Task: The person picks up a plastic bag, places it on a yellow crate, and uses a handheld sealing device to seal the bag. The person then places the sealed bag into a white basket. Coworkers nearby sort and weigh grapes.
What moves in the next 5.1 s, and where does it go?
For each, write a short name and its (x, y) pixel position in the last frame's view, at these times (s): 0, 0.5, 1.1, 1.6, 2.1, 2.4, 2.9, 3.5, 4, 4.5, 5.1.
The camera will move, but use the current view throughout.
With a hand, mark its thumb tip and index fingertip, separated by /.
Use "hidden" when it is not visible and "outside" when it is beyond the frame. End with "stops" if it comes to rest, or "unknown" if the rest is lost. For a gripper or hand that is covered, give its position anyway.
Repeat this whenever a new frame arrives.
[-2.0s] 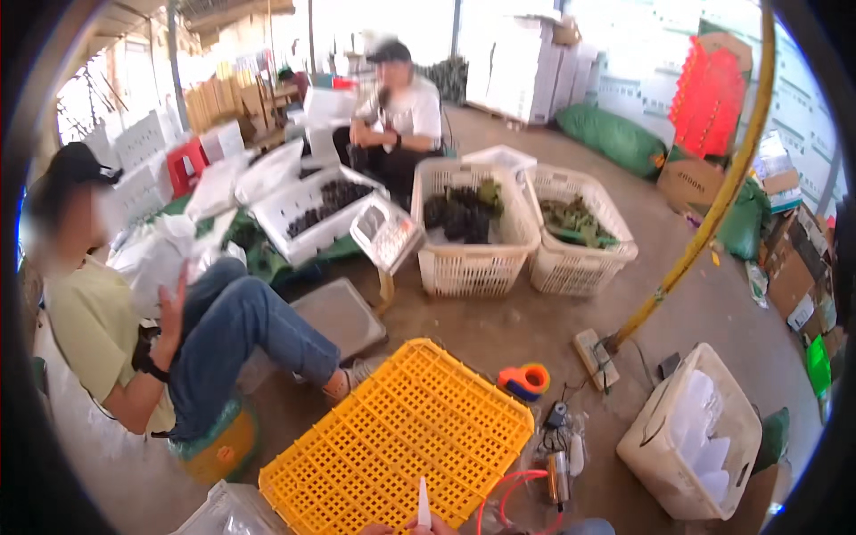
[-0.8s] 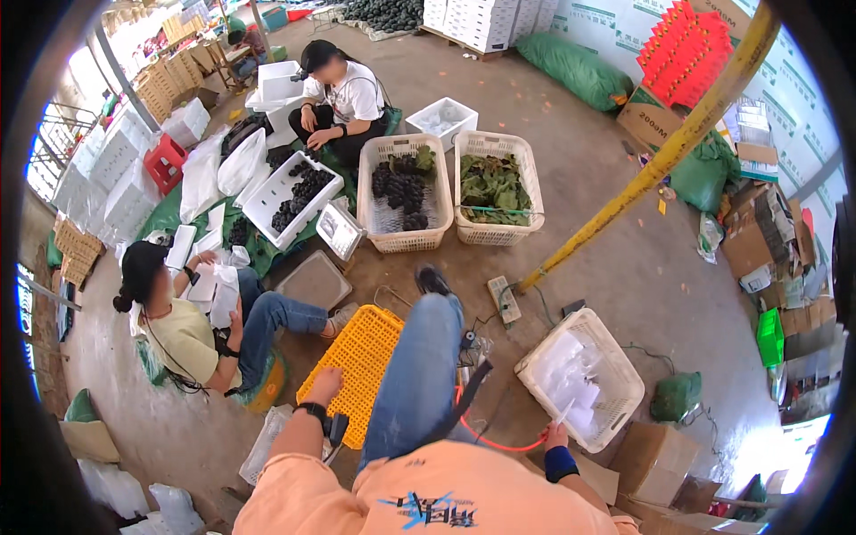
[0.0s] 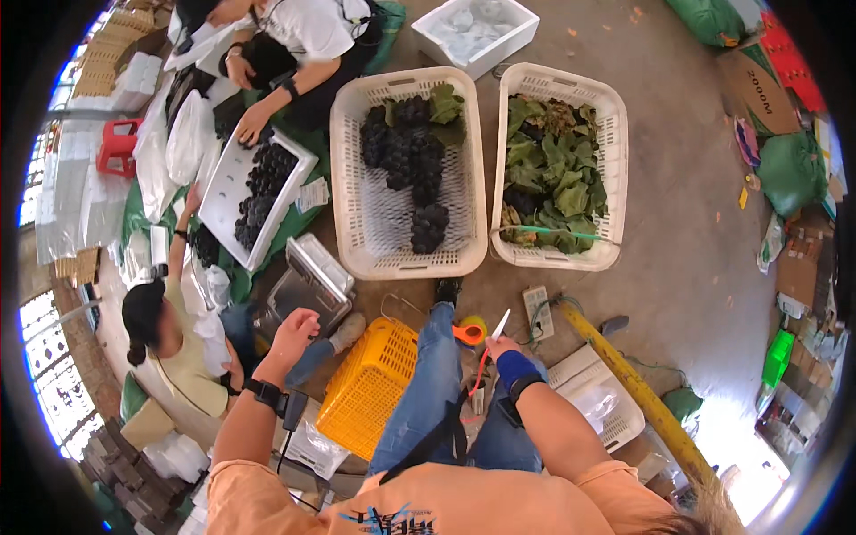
white pump nozzle with orange hose: (500, 325) (488, 302) hidden hidden hidden hidden hidden hidden hidden hidden hidden
small round bunch of dark grapes: (428, 227) (428, 227) (433, 232) (428, 241) (430, 242) (432, 241) (430, 232) (403, 231) (403, 224) (414, 239) (413, 234)
left hand: (315, 320)/(318, 321) (392, 246)/(391, 248) (423, 214)/(408, 217) (414, 224)/(412, 225) (420, 224)/(415, 224) (425, 228)/(417, 224) (419, 232)/(417, 221) (389, 242)/(388, 238) (396, 233)/(395, 235) stops
right hand: (485, 333)/(490, 346) (466, 309)/(463, 318) (457, 296)/(458, 302) (447, 219)/(445, 215) (445, 220)/(444, 217) (443, 225)/(441, 222) (438, 232)/(434, 227) (406, 233)/(400, 229) (410, 217)/(407, 215) (430, 141)/(435, 144) (436, 150)/(431, 152)

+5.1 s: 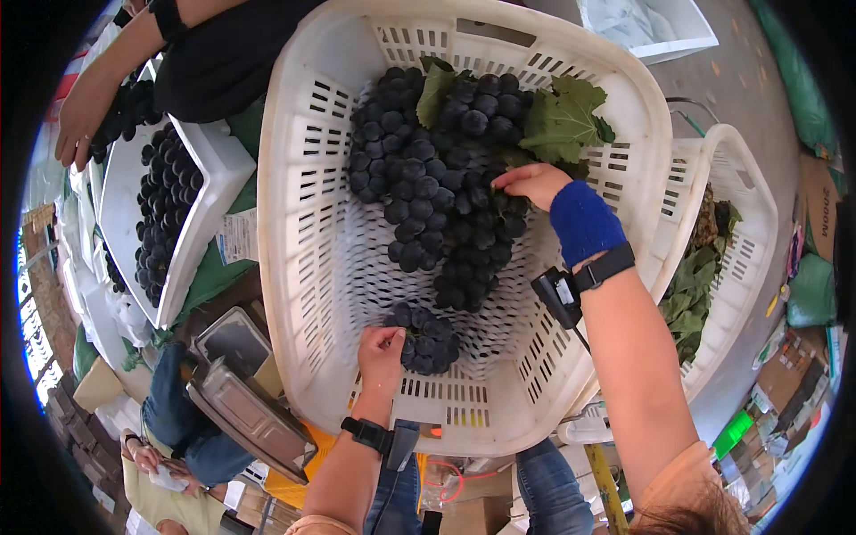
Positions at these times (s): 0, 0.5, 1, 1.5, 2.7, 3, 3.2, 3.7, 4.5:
small round bunch of dark grapes: (424, 340) (427, 342) (432, 342) (434, 333) (427, 386) stops
long bunch of dark grapes: (479, 241) (480, 258) (484, 261) (486, 245) (466, 331) stops
left hand: (402, 332)/(399, 333) (406, 339)/(403, 338) (415, 340)/(412, 339) (413, 315)/(409, 319) outside outside outside outside outside
right hand: (505, 192)/(493, 187) (507, 224)/(499, 220) (505, 230)/(507, 228) (507, 196)/(509, 190) (651, 480)/(652, 473) (737, 395)/(737, 385) (720, 396)/(719, 389) (676, 466)/(676, 458) (580, 479)/(590, 471)

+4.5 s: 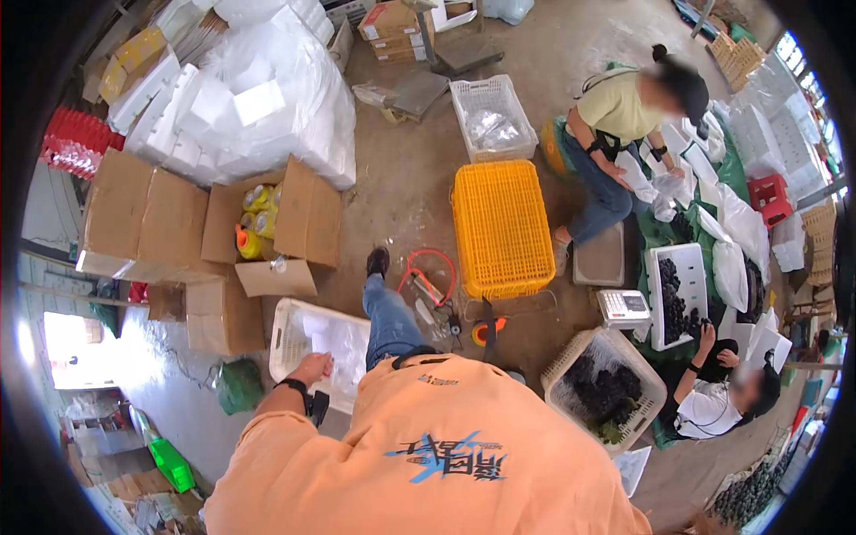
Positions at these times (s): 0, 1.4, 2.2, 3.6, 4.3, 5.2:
grey platform scale: (415, 95) (415, 95) (415, 95) (418, 89) (399, 141) (375, 209)
left hand: (331, 350)/(332, 364) (287, 217)/(288, 222) (345, 77)/(343, 81) (393, 100)/(398, 97) (378, 152)/(376, 152) (379, 153)/(375, 157)
right hand: (564, 424)/(560, 427) outside (484, 127)/(486, 139) (449, 194)/(445, 202) (488, 180)/(486, 185) (381, 263)/(382, 266)

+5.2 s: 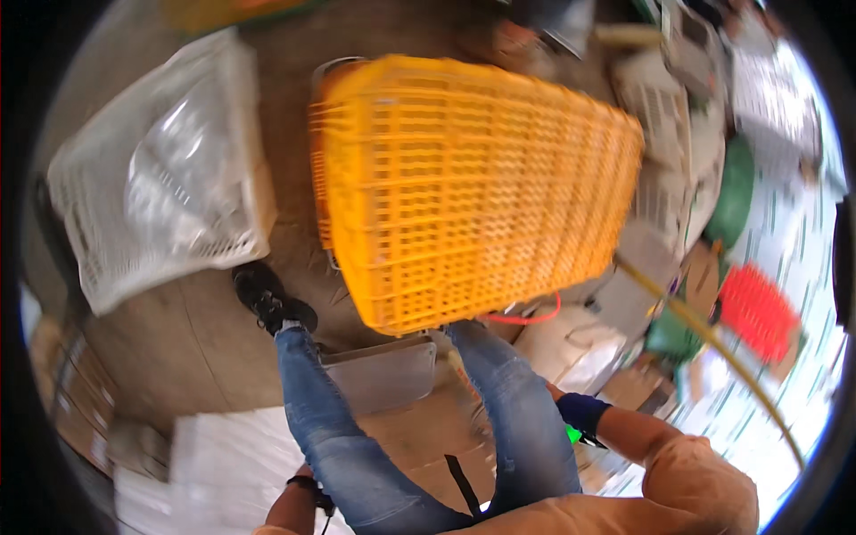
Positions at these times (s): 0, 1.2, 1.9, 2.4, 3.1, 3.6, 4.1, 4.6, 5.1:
white pump nozzle with orange hose: hidden (535, 308) hidden hidden hidden (576, 272) (646, 223) (618, 184) (648, 267)
grey platform scale: (380, 374) (465, 401) hidden hidden hidden hidden hidden hidden hidden
yellow plastic crate: (468, 194) (468, 194) (468, 194) (468, 194) (468, 194) (468, 194) (501, 185) (497, 197) (508, 198)
left hand: (313, 426)/(314, 418) (267, 296)/(269, 298) (269, 347)/(286, 335) (264, 298)/(282, 282) (229, 232)/(209, 232) (223, 254)/(194, 228) (376, 234)/(342, 178) (372, 249)/(342, 205) (365, 246)/(336, 203)
right hand: (530, 395)/(526, 386) (475, 425)/(475, 406) (516, 381)/(511, 363) (533, 328)/(532, 311) (547, 261)/(540, 257) (575, 278)/(568, 271) (639, 252)/(634, 249) (612, 208)/(609, 205) (640, 294)/(643, 286)

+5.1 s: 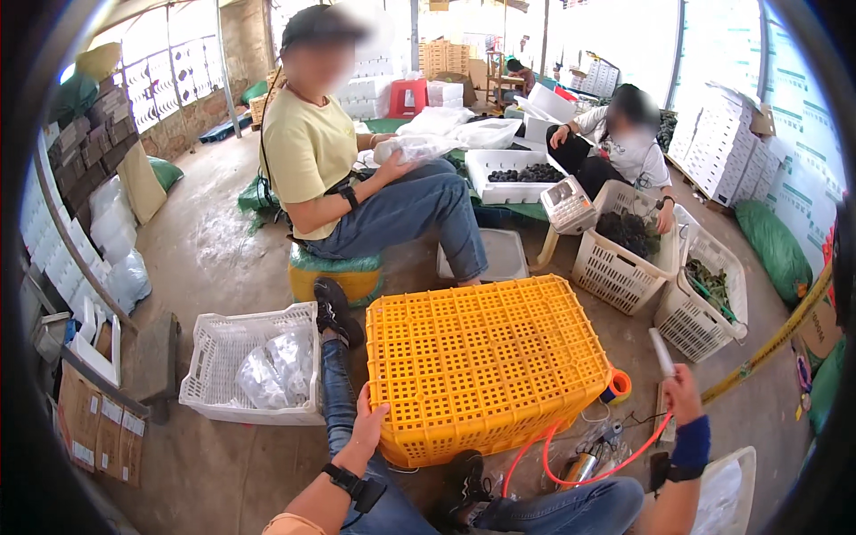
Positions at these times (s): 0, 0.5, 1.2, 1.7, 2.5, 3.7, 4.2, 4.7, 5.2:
white pump nozzle with orange hose: (662, 353) (665, 309) (605, 396) (623, 385) (635, 284) (632, 324) (624, 318) (638, 327) (629, 326)
left hand: (388, 405)/(374, 383) (385, 406)/(370, 385) (388, 408)/(372, 387) (402, 411)/(382, 389) (401, 408)/(379, 387) (379, 413)/(357, 386) (287, 357)/(283, 305) (385, 336)/(387, 296) (384, 284)/(364, 254)
right hand: (670, 377)/(669, 369) (673, 332)/(660, 335) (594, 415)/(589, 421) (609, 402)/(602, 409) (616, 303)/(609, 310) (624, 329)/(618, 328) (613, 328)/(606, 327) (628, 333)/(621, 335) (621, 333)/(614, 333)

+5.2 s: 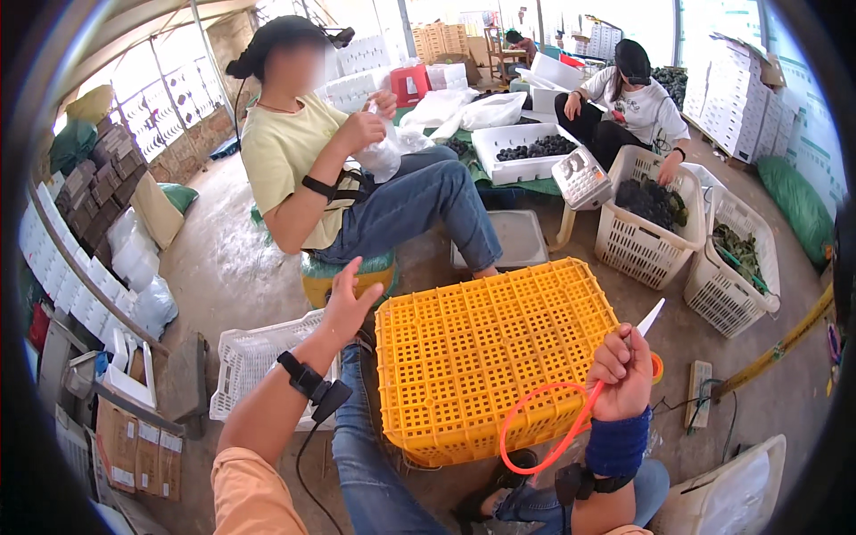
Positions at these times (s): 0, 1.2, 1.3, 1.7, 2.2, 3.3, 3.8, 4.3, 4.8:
white pump nozzle with orange hose: (647, 321) (605, 326) (607, 331) (497, 285) (443, 256) (430, 414) (516, 444) (476, 439) (480, 447)
clear plastic bag with white-wrapped grapes: (380, 147) (471, 308) (468, 321) (433, 347) (444, 341) (426, 361) (432, 362) stops
left hand: (381, 290)/(361, 260) (414, 304)/(444, 283) (411, 322)/(438, 299) (401, 381)/(388, 333) (440, 388)/(418, 355) (455, 420)/(467, 407) (445, 418)/(456, 410) (443, 411)/(449, 414) (440, 409)/(440, 408)
right hand: (637, 330)/(629, 331) (578, 343)/(579, 340) (578, 348)/(580, 340) (461, 341)/(478, 311) (430, 300)/(443, 304) (433, 416)/(433, 407) (501, 461)/(497, 455) (478, 462)/(481, 460) (483, 469)/(479, 466)

